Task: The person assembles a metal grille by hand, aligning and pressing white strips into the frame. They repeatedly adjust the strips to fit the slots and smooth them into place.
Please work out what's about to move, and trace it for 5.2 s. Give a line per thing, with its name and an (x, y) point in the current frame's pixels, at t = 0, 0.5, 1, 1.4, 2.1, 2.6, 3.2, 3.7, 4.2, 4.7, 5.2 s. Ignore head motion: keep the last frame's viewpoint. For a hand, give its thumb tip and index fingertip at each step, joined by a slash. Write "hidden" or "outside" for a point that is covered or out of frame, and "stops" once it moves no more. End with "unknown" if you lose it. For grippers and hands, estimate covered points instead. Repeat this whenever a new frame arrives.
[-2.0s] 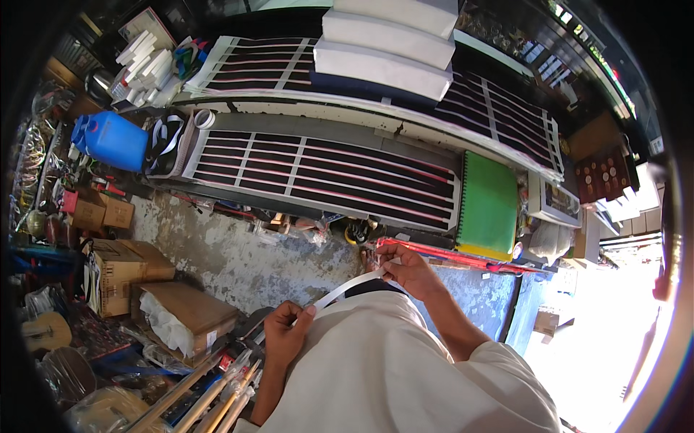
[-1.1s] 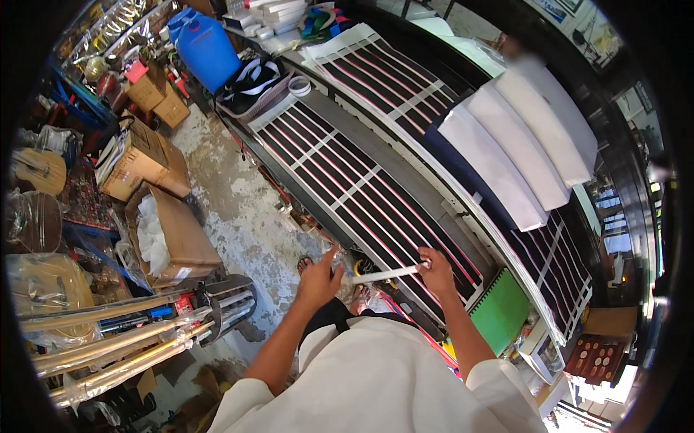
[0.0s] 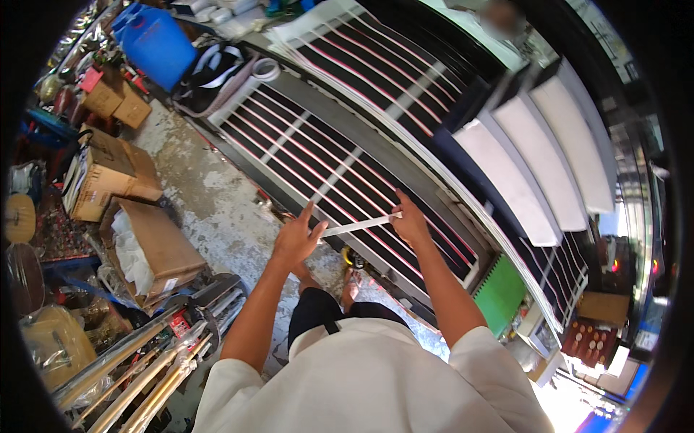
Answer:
white masking tape roll: (311, 237) (364, 309) (379, 286) (375, 274) stops
strip of white masking tape: (359, 225) (406, 283) (416, 249) (409, 237) stops
left hand: (326, 225)/(309, 203) (376, 310)/(370, 303) (389, 279)/(379, 281) (383, 266)/(371, 270) stops
right hand: (390, 218)/(397, 192) (426, 254)/(427, 252) (429, 215)/(431, 211) (427, 201)/(429, 193) (432, 200)/(430, 194) (434, 200)/(431, 193) (434, 202)/(431, 195) (436, 202)/(432, 195) (431, 201)/(434, 196) (429, 203)/(437, 201) (432, 204)/(441, 205)

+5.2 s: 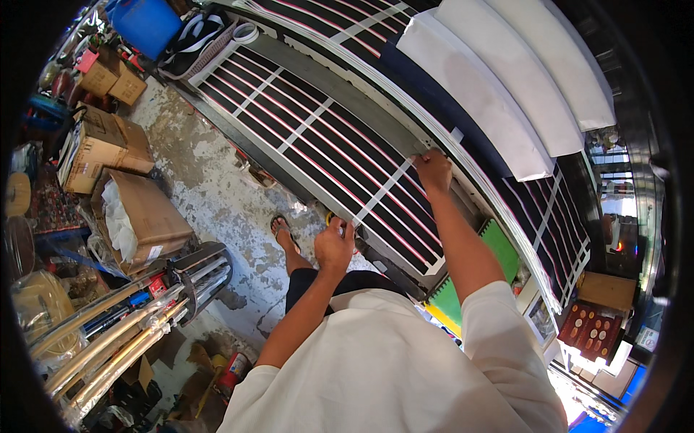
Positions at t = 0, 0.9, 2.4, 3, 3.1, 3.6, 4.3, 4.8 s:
white masking tape roll: (345, 229) (343, 232) (358, 266) (450, 289) (474, 294) (476, 300) stops
left hand: (352, 224)/(343, 226) (352, 227)/(344, 226) (352, 290)/(339, 245) (373, 285)/(378, 247) (362, 274)/(362, 252) (270, 175)/(265, 158) (301, 194)/(300, 162) (336, 235)/(347, 210)
right hand: (413, 161)/(423, 163) (358, 222)/(358, 211) (359, 270)/(367, 228) (429, 291)/(468, 266) (456, 291)/(494, 277) (426, 275)/(435, 274) (414, 266)/(431, 267) (421, 264)/(430, 263)

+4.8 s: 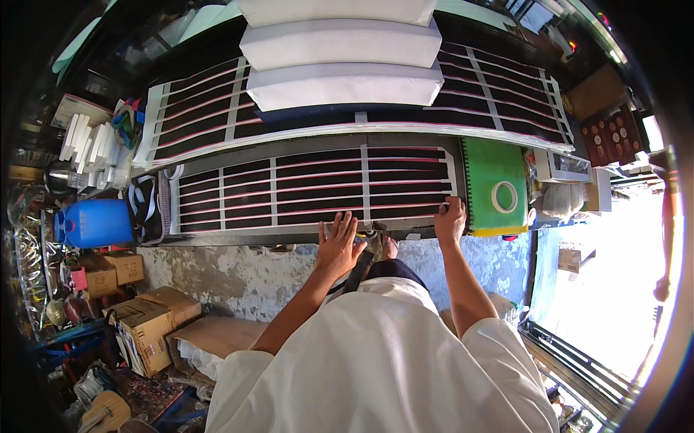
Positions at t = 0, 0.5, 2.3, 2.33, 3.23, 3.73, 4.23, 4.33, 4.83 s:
left hand: (364, 244)/(355, 220) (360, 242)/(354, 219) (361, 225)/(362, 216) (361, 225)/(362, 215) (362, 220)/(362, 211) stops
right hand: (443, 207)/(449, 200) (445, 208)/(449, 201) (382, 224)/(377, 214) stops

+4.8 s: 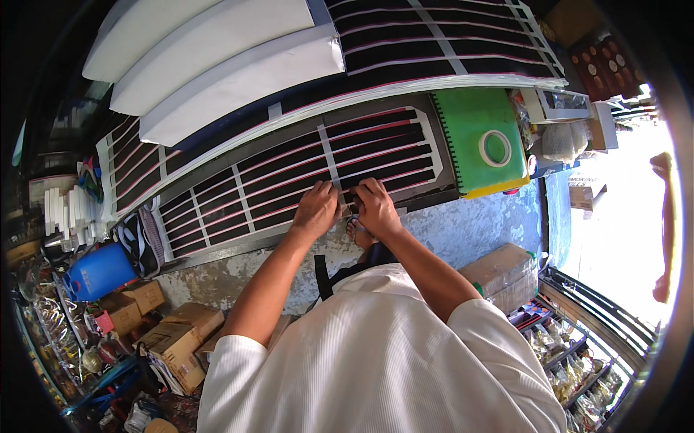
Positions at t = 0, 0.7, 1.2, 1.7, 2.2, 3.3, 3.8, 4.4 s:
left hand: (338, 203)/(335, 195) (252, 222)/(243, 213) (258, 223)/(245, 213) (258, 224)/(247, 214) (258, 224)/(247, 214) (333, 192)/(330, 180) stops
right hand: (363, 203)/(353, 190) (424, 164)/(439, 161) (427, 162)/(433, 161) (432, 167)/(434, 163) (432, 156)/(431, 150) (354, 188)/(351, 178) stops

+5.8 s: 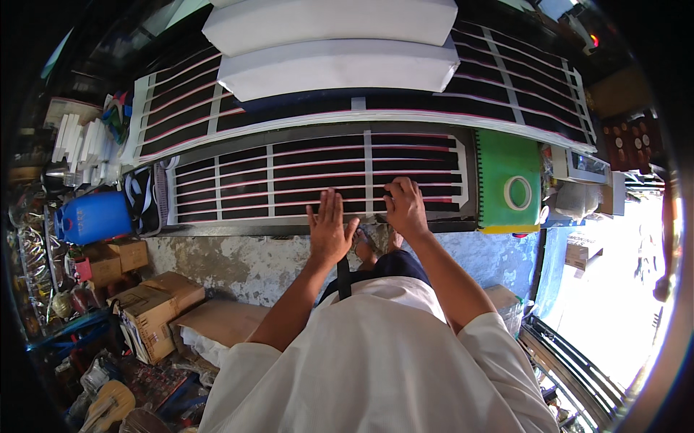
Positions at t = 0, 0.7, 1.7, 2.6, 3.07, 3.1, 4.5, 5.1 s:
long black ribbon strip: (415, 191) (440, 189) stops
left hand: (356, 220)/(337, 194) (353, 206)/(351, 191) (361, 201)/(362, 193) (363, 198)/(364, 189) (359, 199)/(360, 187) (358, 199)/(360, 187) (278, 196)/(265, 183) (280, 198)/(266, 185)
right hand: (388, 198)/(388, 188) (389, 198)/(383, 190) (392, 212)/(383, 199) (391, 214)/(381, 201) (389, 213)/(380, 200) (390, 213)/(380, 201) (446, 176)/(450, 172) (447, 168)/(449, 163)

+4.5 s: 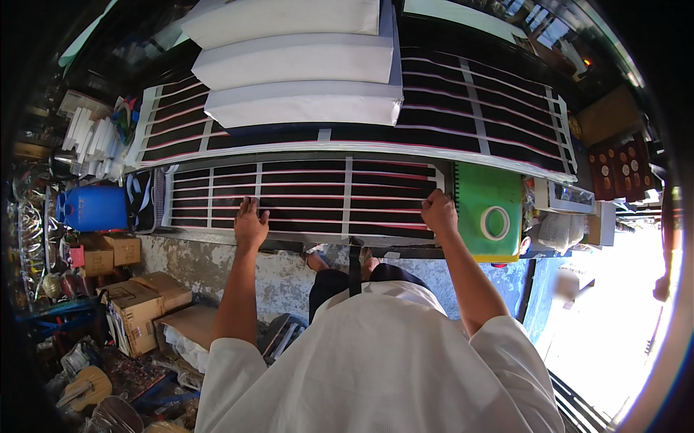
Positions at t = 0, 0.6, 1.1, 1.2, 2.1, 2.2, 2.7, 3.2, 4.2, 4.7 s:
left hand: (265, 211)/(254, 198) (266, 213)/(255, 200) (267, 213)/(255, 200) (267, 213)/(255, 200) (266, 213)/(254, 199) (266, 212)/(254, 199) (268, 214)/(253, 199) (327, 224)/(315, 202) (349, 229)/(339, 207) (346, 228)/(339, 208)
right hand: (426, 203)/(430, 200) (428, 196)/(430, 192) (429, 210)/(431, 204) (428, 205)/(431, 200) (428, 208)/(430, 203) (428, 208)/(430, 203) (429, 208)/(431, 204) (428, 206)/(436, 197) (366, 225)/(357, 210) (363, 227)/(357, 210)

